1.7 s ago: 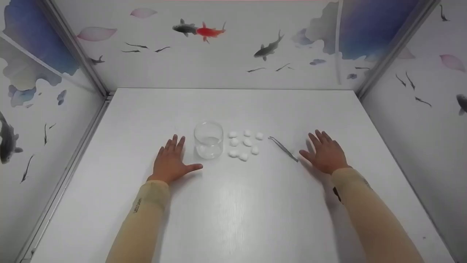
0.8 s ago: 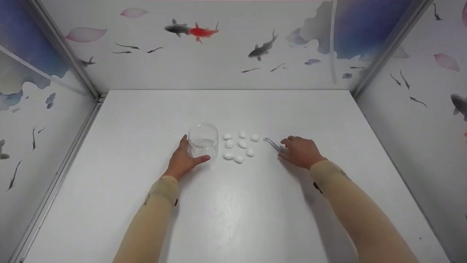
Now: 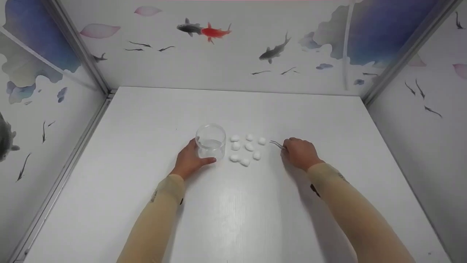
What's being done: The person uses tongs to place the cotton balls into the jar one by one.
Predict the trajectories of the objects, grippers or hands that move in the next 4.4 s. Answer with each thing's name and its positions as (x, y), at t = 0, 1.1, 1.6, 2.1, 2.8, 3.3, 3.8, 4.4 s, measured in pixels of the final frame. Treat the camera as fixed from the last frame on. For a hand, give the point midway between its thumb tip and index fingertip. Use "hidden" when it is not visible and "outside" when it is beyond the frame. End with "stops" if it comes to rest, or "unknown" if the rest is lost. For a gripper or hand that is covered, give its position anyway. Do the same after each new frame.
metal tweezers: (282, 147) (273, 152) (272, 155) (271, 156) (275, 153) (273, 151) (258, 134) (233, 137)
white cotton ball: (256, 156) (256, 156) (256, 156) (256, 155) (260, 155) (258, 153) (243, 134) (217, 140)
right hand: (287, 151) (278, 156) (276, 157) (275, 158) (278, 155) (278, 153) (262, 136) (237, 139)

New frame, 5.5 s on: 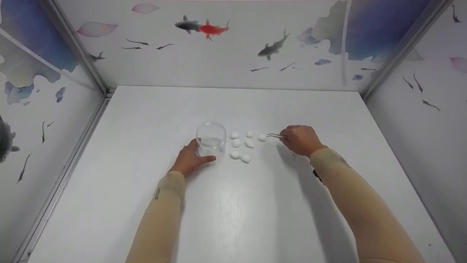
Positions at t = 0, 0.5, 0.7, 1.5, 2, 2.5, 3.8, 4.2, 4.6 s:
metal tweezers: (279, 137) (275, 138) (275, 139) (275, 139) (277, 136) (257, 128) (255, 130) (272, 138) (272, 142)
white cotton ball: (262, 137) (262, 137) (262, 137) (262, 137) (264, 134) (242, 125) hidden hidden hidden
right hand: (284, 139) (279, 141) (278, 141) (279, 142) (281, 138) (262, 130) (259, 133) (275, 140) (276, 144)

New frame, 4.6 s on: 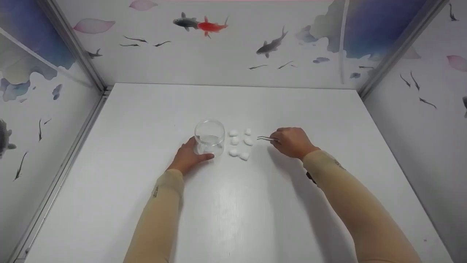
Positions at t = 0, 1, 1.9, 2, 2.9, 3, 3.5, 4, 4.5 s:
metal tweezers: (271, 140) (265, 142) (261, 142) (261, 142) (265, 138) (265, 136) (255, 127) (234, 128) (233, 132)
white cotton ball: (248, 141) (248, 141) (248, 141) (248, 141) (252, 137) (252, 136) (241, 123) (218, 126) hidden
right hand: (275, 142) (269, 144) (265, 145) (264, 144) (270, 140) (270, 139) (260, 129) (240, 130) (239, 135)

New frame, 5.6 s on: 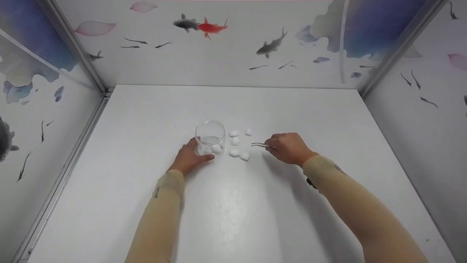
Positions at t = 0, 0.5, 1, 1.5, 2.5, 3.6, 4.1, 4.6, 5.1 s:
metal tweezers: (265, 146) (265, 149) (262, 153) (259, 154) (257, 155) (256, 134) (238, 125) (233, 127) (232, 130)
white cotton ball: (244, 156) (244, 156) (244, 156) (244, 156) (245, 156) (242, 134) (225, 124) (217, 127) (217, 131)
right hand: (269, 148) (270, 152) (267, 154) (265, 157) (263, 157) (260, 137) (244, 128) (238, 130) (237, 132)

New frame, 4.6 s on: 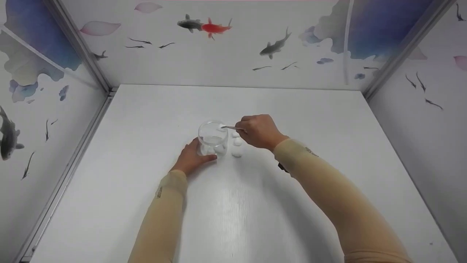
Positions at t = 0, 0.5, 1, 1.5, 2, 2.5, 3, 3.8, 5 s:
metal tweezers: (236, 128) (235, 131) (235, 130) (250, 127) (264, 130) (269, 132) (266, 133) stops
right hand: (241, 131) (240, 133) (241, 133) (254, 130) (268, 133) (273, 134) (270, 135) stops

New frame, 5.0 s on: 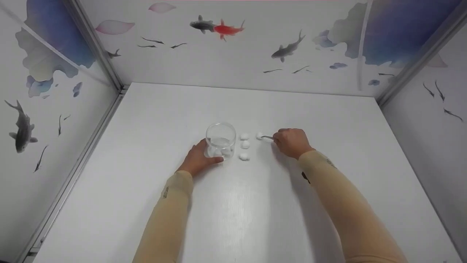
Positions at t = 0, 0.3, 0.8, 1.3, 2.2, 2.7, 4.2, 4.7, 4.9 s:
metal tweezers: (273, 138) (274, 138) (275, 138) (273, 138) (264, 132) (254, 131) (250, 131) (260, 132) (263, 133)
white cotton ball: (259, 136) (261, 135) (261, 134) (259, 133) (249, 128) (237, 128) hidden hidden hidden
right hand: (277, 140) (279, 140) (280, 140) (278, 140) (269, 135) (259, 134) (255, 134) (265, 135) (267, 136)

